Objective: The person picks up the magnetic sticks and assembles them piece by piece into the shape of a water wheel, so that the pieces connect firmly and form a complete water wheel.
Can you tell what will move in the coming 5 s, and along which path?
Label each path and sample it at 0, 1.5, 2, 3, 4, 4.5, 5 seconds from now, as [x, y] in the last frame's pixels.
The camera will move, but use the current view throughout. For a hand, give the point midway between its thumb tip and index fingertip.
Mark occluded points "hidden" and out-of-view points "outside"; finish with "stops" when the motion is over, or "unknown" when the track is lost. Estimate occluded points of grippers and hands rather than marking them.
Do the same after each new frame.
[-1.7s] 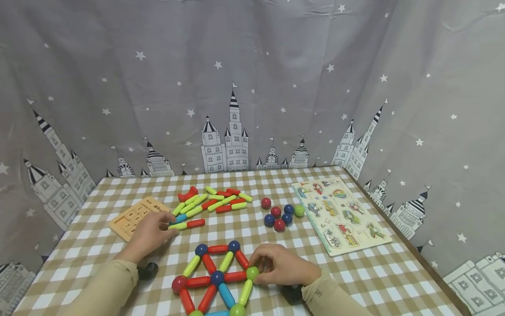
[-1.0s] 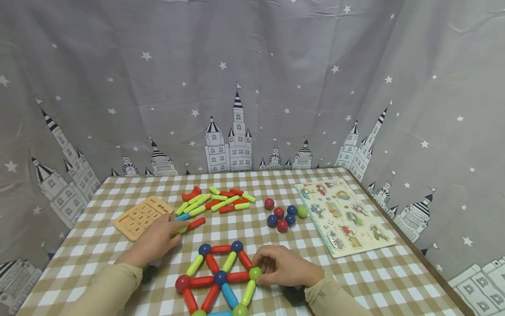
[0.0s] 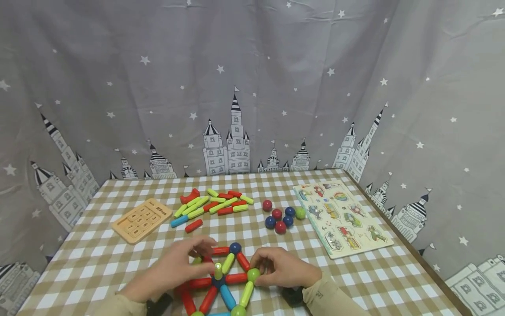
light blue magnetic stick: [179, 221] [175, 229] [189, 260] [177, 275] stops
red magnetic ball: [280, 227] [280, 227] [280, 227] [280, 227] [277, 227] [223, 255] [219, 262]
right hand: [243, 274] [243, 275] [243, 274] [243, 274] [266, 228] [216, 253] [224, 258]

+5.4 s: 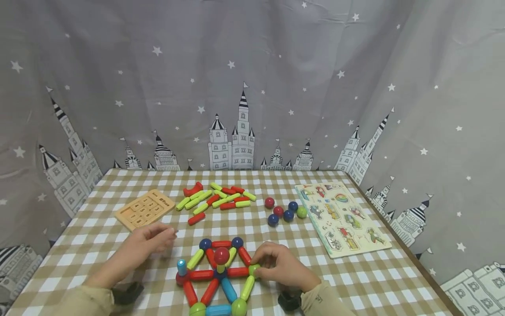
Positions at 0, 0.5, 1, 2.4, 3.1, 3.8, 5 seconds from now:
light blue magnetic stick: [181, 268] [181, 268] [181, 268] [182, 267] [182, 267] [184, 263] [195, 243]
red magnetic stick: [196, 219] [197, 218] [196, 253] stops
dark blue magnetic ball: [273, 220] [273, 220] [273, 220] hidden [264, 228] stops
left hand: [171, 231] [187, 221] [185, 247] [179, 271] [180, 272] [178, 268] [188, 262]

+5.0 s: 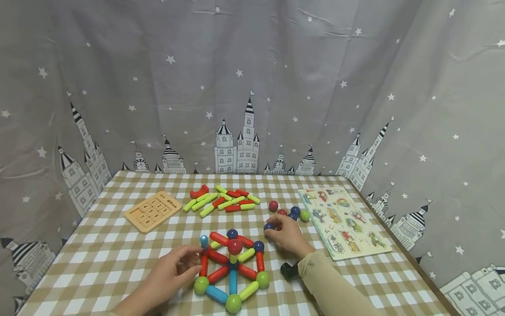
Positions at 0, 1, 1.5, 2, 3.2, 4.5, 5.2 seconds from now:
dark blue magnetic ball: [269, 228] [201, 226] stops
left hand: [195, 260] [195, 284] [196, 278] [193, 265] [195, 283] [188, 259] [178, 210]
right hand: [256, 227] [190, 226] [190, 230] [191, 230] [263, 202] [269, 231] [250, 248]

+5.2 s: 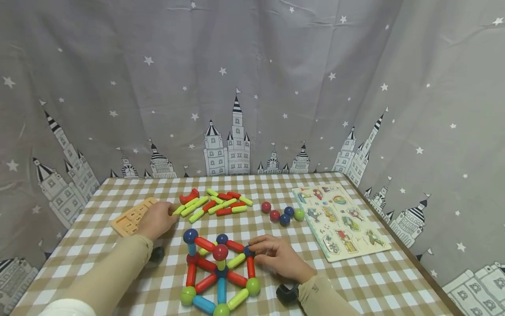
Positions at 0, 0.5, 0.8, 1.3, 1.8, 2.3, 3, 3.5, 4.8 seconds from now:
lime green magnetic stick: [179, 210] [165, 226] [177, 273] [179, 282] [204, 298] stops
lime green magnetic stick: [192, 203] [192, 203] [192, 203] [192, 203] [192, 203] [183, 209] [202, 262] [214, 264] [214, 264]
left hand: [167, 216] [159, 233] [174, 266] [183, 284] unknown
right hand: [241, 254] [243, 250] [243, 250] [243, 250] [242, 250] [243, 249] [244, 248] [243, 249] [270, 220]

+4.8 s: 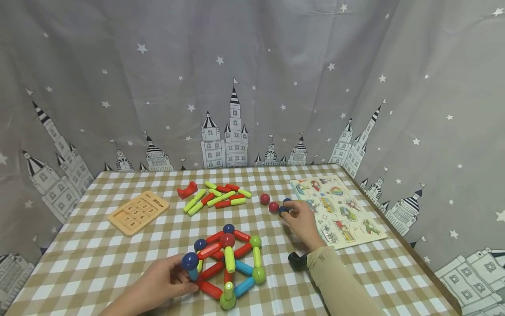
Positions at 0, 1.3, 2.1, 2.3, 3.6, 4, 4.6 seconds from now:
dark blue magnetic ball: [284, 210] [230, 282] [266, 245] stops
lime green magnetic stick: [190, 205] [190, 205] [190, 205] [190, 205] [181, 215] [191, 219] [194, 254]
left hand: [189, 279] [187, 278] [190, 286] [195, 292] [173, 218] [184, 222] [191, 254]
right hand: [269, 212] [225, 271] [246, 257] [249, 249] stops

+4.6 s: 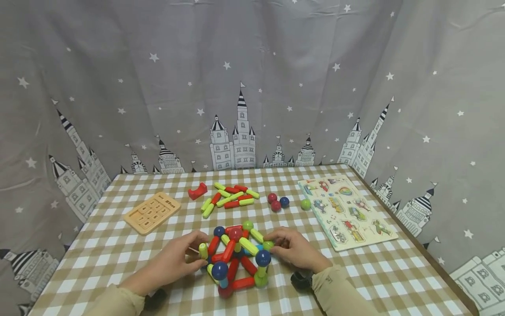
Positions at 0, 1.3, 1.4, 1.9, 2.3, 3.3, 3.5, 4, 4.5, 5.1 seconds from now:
lime green magnetic stick: [204, 251] [228, 259] stops
lime green magnetic stick: [206, 205] [206, 205] [206, 205] [211, 201] [214, 202] [226, 251] stops
lime green magnetic ball: [305, 204] [305, 204] [305, 204] [305, 204] [305, 204] [305, 204] [305, 204] [305, 204] [305, 204] [281, 214]
left hand: [201, 251] [199, 238] unknown
right hand: [257, 244] [261, 265] [261, 265] [262, 264] [261, 263] [260, 260] [256, 258] [258, 255] [273, 222] [270, 216]

